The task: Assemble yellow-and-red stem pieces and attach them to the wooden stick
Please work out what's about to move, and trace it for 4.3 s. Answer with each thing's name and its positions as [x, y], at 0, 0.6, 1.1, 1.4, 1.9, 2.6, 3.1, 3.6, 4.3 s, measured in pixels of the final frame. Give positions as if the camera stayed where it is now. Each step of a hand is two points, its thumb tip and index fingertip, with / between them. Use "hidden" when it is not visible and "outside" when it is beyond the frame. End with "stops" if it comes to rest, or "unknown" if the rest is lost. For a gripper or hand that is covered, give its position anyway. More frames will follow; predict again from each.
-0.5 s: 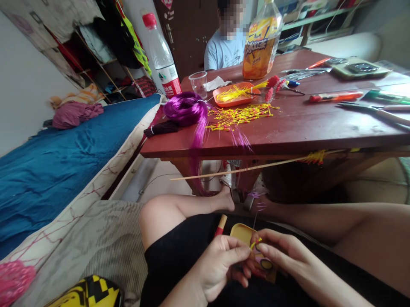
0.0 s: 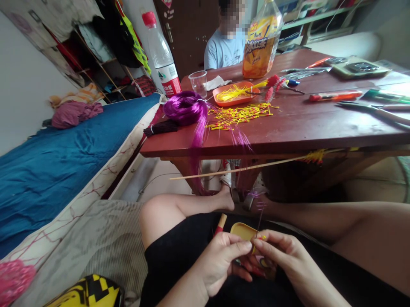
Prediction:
yellow-and-red stem piece: [255, 243] [251, 240] [256, 240] [262, 250] [263, 259] [245, 236] [245, 227] [246, 224] [247, 220]
left hand: [255, 244]/[258, 258] [255, 245]/[255, 254] [249, 259]/[257, 258] [252, 268]/[260, 269] [253, 275]/[258, 276] [247, 245]/[251, 248] [245, 238]/[250, 249] [247, 238]/[254, 248] [250, 228]/[246, 231]
right hand: [253, 239]/[254, 251] [261, 260]/[248, 242] [276, 284]/[248, 265] [285, 299]/[251, 296] outside [252, 239]/[246, 246] [242, 225]/[246, 233] [236, 214]/[242, 221] [259, 237]/[246, 235]

